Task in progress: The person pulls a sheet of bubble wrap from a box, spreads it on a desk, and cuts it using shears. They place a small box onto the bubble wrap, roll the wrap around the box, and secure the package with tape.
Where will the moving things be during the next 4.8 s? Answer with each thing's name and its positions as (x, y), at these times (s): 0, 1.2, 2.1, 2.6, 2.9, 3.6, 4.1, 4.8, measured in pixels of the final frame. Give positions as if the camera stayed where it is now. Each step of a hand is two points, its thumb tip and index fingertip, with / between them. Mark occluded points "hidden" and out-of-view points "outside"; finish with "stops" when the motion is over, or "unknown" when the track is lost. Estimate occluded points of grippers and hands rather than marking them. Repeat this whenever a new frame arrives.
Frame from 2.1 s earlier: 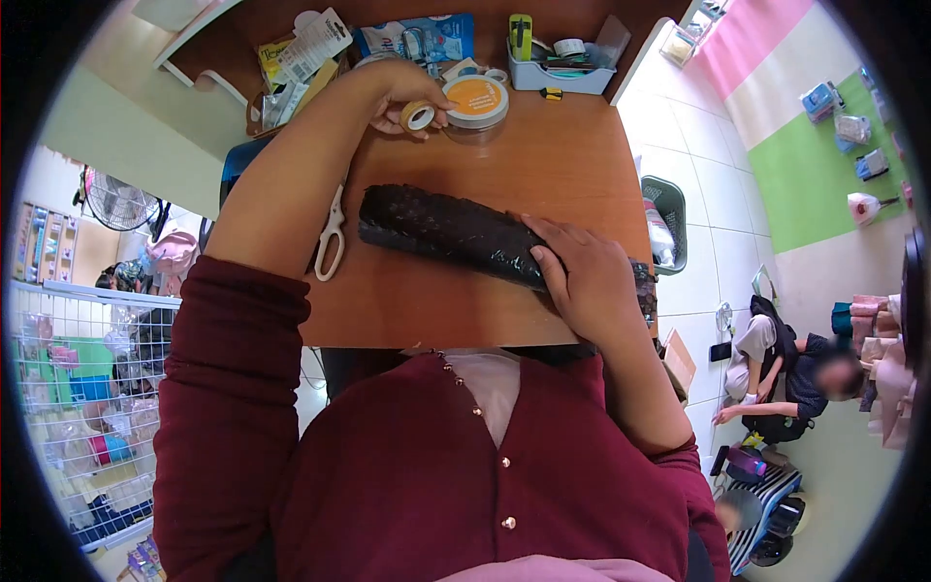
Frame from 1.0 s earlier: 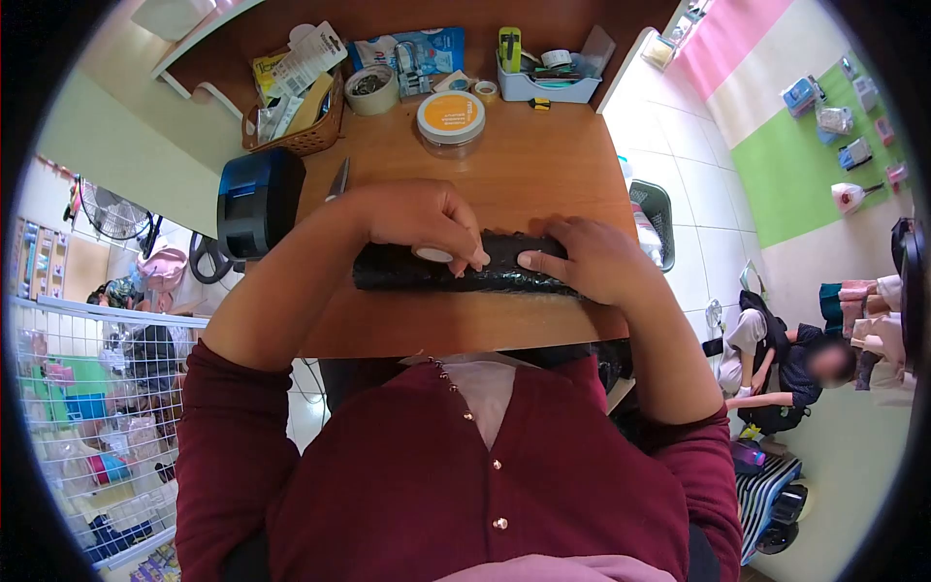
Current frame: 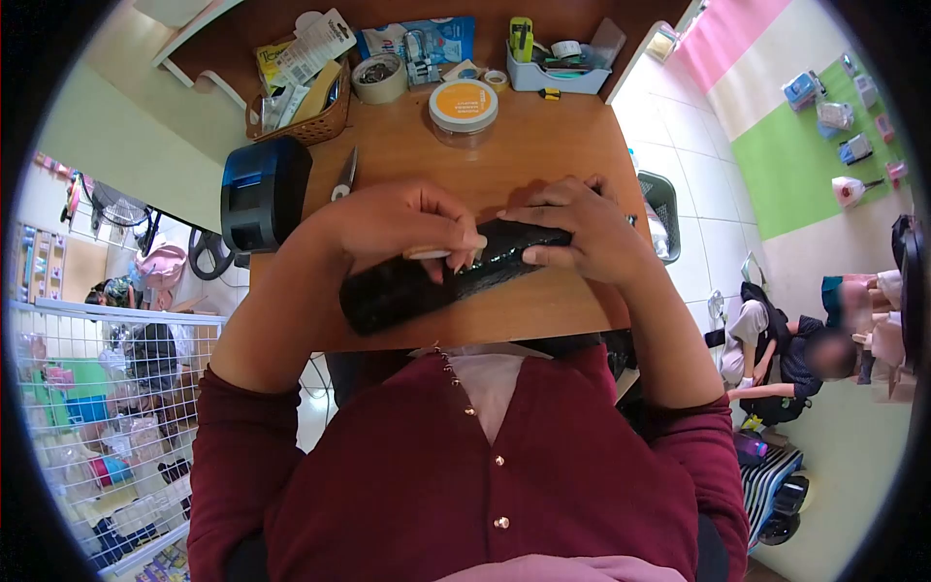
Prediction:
small clear tape roll: (426, 253) hidden (456, 215) (461, 224) (469, 228) (498, 212) (490, 236) (482, 224)
left hand: (475, 244)/(460, 268) (509, 235)/(481, 242) (497, 240)/(459, 234) (514, 250)/(456, 245) (499, 246)/(466, 250) (505, 236)/(495, 217) (510, 230)/(486, 241) (508, 219)/(494, 233)
right hand: (527, 264)/(515, 208) (498, 216)/(493, 208) (504, 213)/(503, 209) (515, 229)/(510, 226) (515, 251)/(516, 237) (519, 256)/(529, 242) (512, 252)/(533, 244) (520, 236)/(521, 225)

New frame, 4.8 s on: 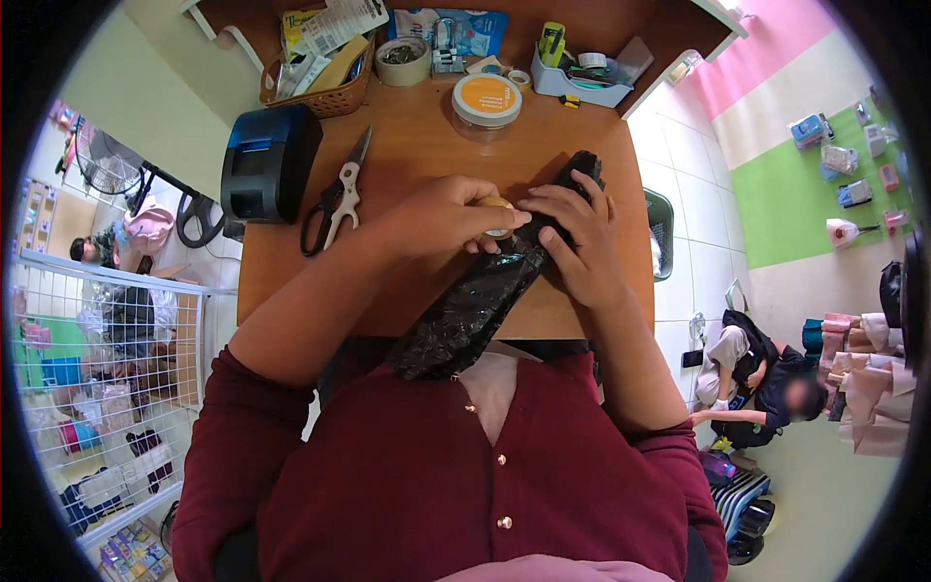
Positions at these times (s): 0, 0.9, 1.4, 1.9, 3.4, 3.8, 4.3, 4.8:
black bubble-wrapped package: (503, 269) (481, 312) (500, 297) (504, 280) (574, 263) (580, 264) stops
small clear tape roll: (496, 220) hidden hidden (509, 232) (548, 259) (538, 266) stops
black and white shears: (345, 191) (341, 167) (363, 183) (400, 152) (620, 332) (629, 338) (611, 343) (607, 335)
left hand: (523, 218)/(505, 230) (506, 242)/(510, 220) (520, 246)/(522, 222) (520, 219)/(522, 232) (543, 245)/(549, 262) (546, 250)/(555, 265) (544, 257)/(548, 278) (546, 262)/(546, 280)
right hand: (531, 236)/(532, 226) (331, 253)/(313, 231) (403, 233)/(406, 213) (446, 182)/(467, 153) (638, 387)/(599, 378) (656, 400)/(620, 390) (634, 402)/(607, 401) (633, 389)/(601, 392)

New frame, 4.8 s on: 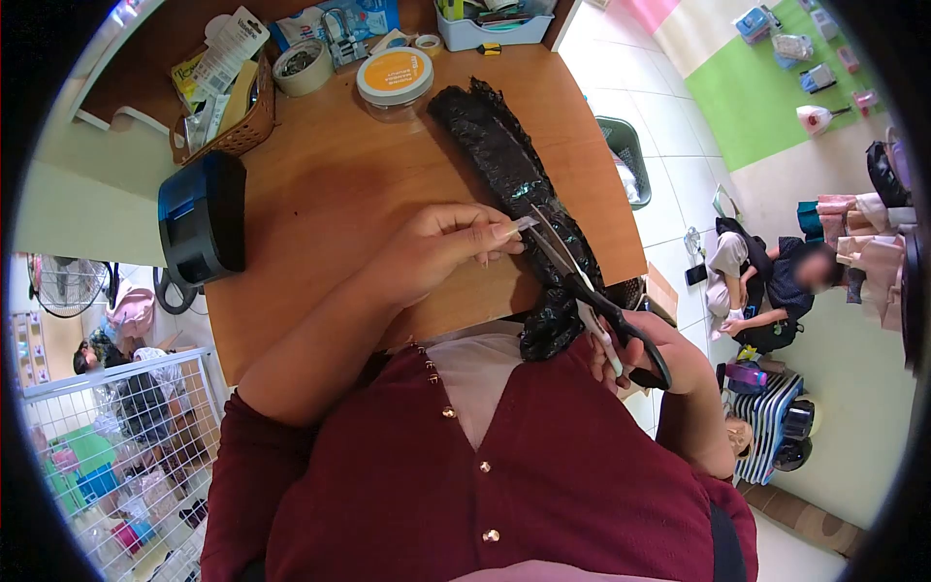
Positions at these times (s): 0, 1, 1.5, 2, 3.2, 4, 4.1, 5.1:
black bubble-wrapped package: (541, 212) (538, 210) (538, 210) (538, 210) (538, 210) (501, 214) (501, 219) (527, 217)
small clear tape roll: (499, 235) (502, 235) (501, 236) hidden (482, 219) (427, 188) (414, 181) (462, 201)
black and white shears: (589, 292) (572, 290) (567, 289) (656, 200) (574, 167) stops
left hand: (500, 229)/(508, 247) (499, 229)/(508, 248) (498, 230)/(506, 247) (479, 206)/(501, 220) (484, 216)/(482, 237) (390, 170)/(388, 203) (403, 185)/(389, 218) (489, 227)/(449, 217)
right hand: (632, 347)/(601, 351) (611, 340)/(597, 347) (601, 344)/(598, 353) (651, 248)/(650, 248) (592, 215)/(622, 211) (520, 250)/(500, 187) (517, 260)/(496, 205) (509, 209)/(517, 198)

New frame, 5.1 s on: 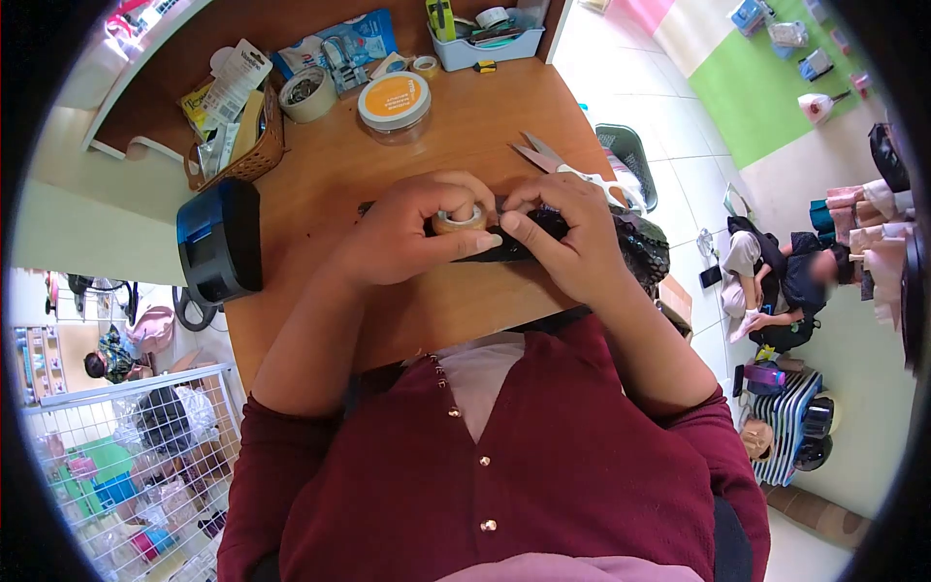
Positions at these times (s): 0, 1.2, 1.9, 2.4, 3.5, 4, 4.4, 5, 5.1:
black bubble-wrapped package: (524, 233) (508, 232) (514, 228) (513, 229) (512, 231) (509, 229) (505, 230) stops
small clear tape roll: (460, 221) (426, 202) (465, 209) hidden hidden hidden hidden (444, 256) (443, 258)
left hand: (487, 245)/(448, 237) (466, 209)/(460, 207) (485, 217)/(470, 212) (486, 218)/(467, 215) (482, 217)/(452, 233) (468, 222)/(423, 237) (469, 226)/(425, 228) (458, 275)/(423, 249) (458, 276)/(425, 251)
right hand: (505, 226)/(514, 215) (508, 244)/(516, 216) (510, 240)/(517, 225) (516, 241)/(512, 225) (503, 235)/(518, 227) (504, 232)/(517, 224) (495, 231)/(518, 224) (485, 238)/(489, 229) (482, 241)/(489, 229)

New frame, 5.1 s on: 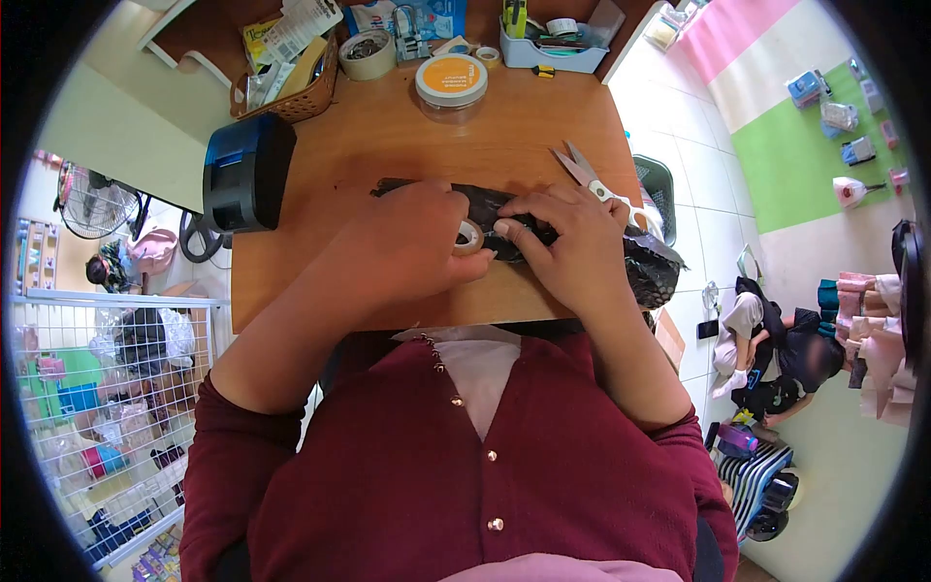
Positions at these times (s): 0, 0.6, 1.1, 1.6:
small clear tape roll: (465, 237) (458, 244) (456, 247) (446, 261)
left hand: (476, 257)/(449, 226) (478, 265)/(444, 245) (470, 258)/(436, 244) (439, 278)/(430, 258)
right hand: (507, 230)/(515, 221) (505, 244)/(499, 235) stops

